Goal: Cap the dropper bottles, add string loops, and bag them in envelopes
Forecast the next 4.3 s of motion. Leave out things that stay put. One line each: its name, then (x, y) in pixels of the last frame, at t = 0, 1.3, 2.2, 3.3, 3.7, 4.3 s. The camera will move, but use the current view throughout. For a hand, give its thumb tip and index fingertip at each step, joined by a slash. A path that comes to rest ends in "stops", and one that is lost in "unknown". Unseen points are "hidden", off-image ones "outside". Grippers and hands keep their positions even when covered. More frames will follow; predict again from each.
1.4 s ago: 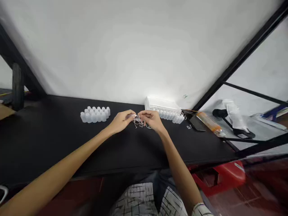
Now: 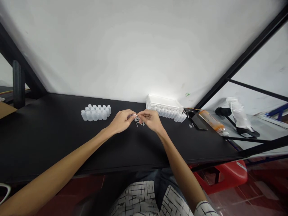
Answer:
small translucent dropper bottle with white cap: (132, 117) (179, 115) hidden hidden hidden hidden
small translucent dropper bottle: (109, 109) (109, 109) hidden (115, 104) (120, 104) (124, 105)
left hand: (136, 115)/(137, 118) (134, 111)/(136, 112) (116, 103)/(116, 105) (117, 101)/(117, 104) (122, 95)/(122, 99) (130, 106)/(128, 104)
right hand: (137, 116)/(137, 116) (178, 112)/(177, 113) (167, 105)/(165, 106) (147, 112)/(147, 113) (148, 115)/(148, 116) (153, 118)/(150, 118)

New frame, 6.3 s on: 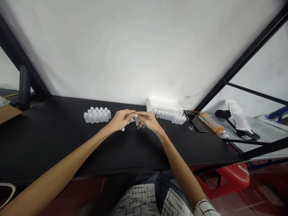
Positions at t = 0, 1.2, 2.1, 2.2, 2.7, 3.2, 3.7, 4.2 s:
right hand: (136, 117)/(133, 115) (136, 115)/(136, 114) (136, 115)/(135, 114) (136, 115)/(135, 114) (137, 115)/(136, 114) (138, 115)/(137, 114) (138, 114)/(137, 111) (137, 115)/(136, 114)

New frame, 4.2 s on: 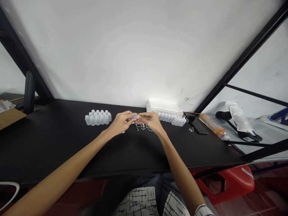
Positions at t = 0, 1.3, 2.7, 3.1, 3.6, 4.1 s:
small white bottle cap: hidden (133, 124) (138, 115) stops
right hand: (137, 118)/(135, 116) (135, 121)/(131, 121) (140, 113)/(141, 113) (139, 115)/(138, 114) (138, 114)/(139, 117) (139, 113)/(140, 117)

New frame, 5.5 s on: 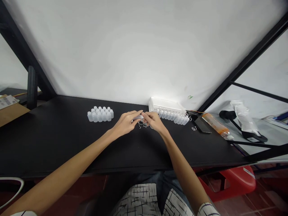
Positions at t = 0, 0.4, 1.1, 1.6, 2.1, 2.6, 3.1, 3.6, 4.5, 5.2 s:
small translucent dropper bottle: (138, 117) (137, 117) (139, 118) (133, 116) (132, 115) (133, 115) (135, 116) (135, 116) (135, 120) (148, 110)
white string loop: hidden hidden hidden (141, 111) (140, 111) (142, 112) (142, 112) (141, 114) (141, 119) (157, 110)
small white bottle cap: (142, 117) (141, 116) (143, 117) (136, 112) (135, 110) (137, 112) (138, 114) (139, 115) (138, 119) (153, 109)
left hand: (140, 118)/(144, 110) (140, 117)/(141, 119) (142, 120)/(141, 122) (137, 114)/(138, 112) (138, 110)/(136, 112) (139, 112)/(138, 114) (140, 115)/(140, 116) (140, 116)/(140, 118) (139, 120)/(138, 121) (140, 116)/(140, 112)
right hand: (141, 113)/(144, 122) (142, 114)/(143, 118) (143, 110)/(149, 120) (144, 112)/(146, 113) (143, 113)/(144, 112) (146, 109)/(144, 109) (144, 111)/(143, 112) (143, 113)/(142, 114) (140, 119)/(140, 121) (157, 108)/(156, 110)

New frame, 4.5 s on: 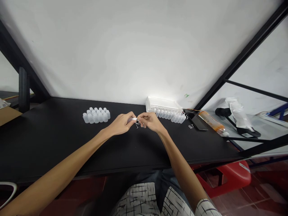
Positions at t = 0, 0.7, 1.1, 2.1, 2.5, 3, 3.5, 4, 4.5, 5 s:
small translucent dropper bottle: (132, 120) (145, 110) (175, 116) hidden hidden hidden hidden hidden hidden hidden
small translucent dropper bottle: (108, 114) (108, 114) hidden hidden (107, 113) (112, 110) (123, 104) (131, 113) (134, 119) (134, 119)
white string loop: (137, 119) (153, 110) hidden hidden hidden hidden hidden hidden hidden hidden
small white bottle cap: (135, 119) (150, 109) hidden hidden hidden hidden hidden hidden hidden hidden
white string loop: hidden hidden hidden hidden hidden (147, 120) (148, 113) (147, 114) (142, 114) (142, 114)
left hand: (135, 120)/(135, 121) (136, 116)/(136, 112) (133, 113)/(132, 115) (113, 106)/(113, 106) (110, 111)/(109, 111) (112, 108)/(112, 110) (120, 99)/(120, 100) (137, 112)/(137, 112) (140, 120)/(142, 119) (139, 120)/(141, 119)
right hand: (137, 119)/(137, 121) (154, 108)/(152, 109) (176, 111)/(174, 113) (161, 109)/(159, 110) (152, 115)/(150, 117) (146, 120)/(147, 121) (150, 112)/(150, 114) (150, 111)/(150, 113) (145, 113)/(146, 114) (146, 113)/(146, 114)

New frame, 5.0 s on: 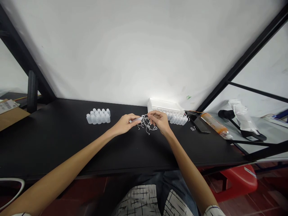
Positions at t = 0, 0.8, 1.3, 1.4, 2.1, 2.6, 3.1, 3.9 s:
right hand: (148, 115)/(148, 116) (144, 119)/(142, 119) (142, 123)/(139, 122) (142, 123)/(140, 122) (141, 122)/(139, 122) (141, 121)/(141, 120) stops

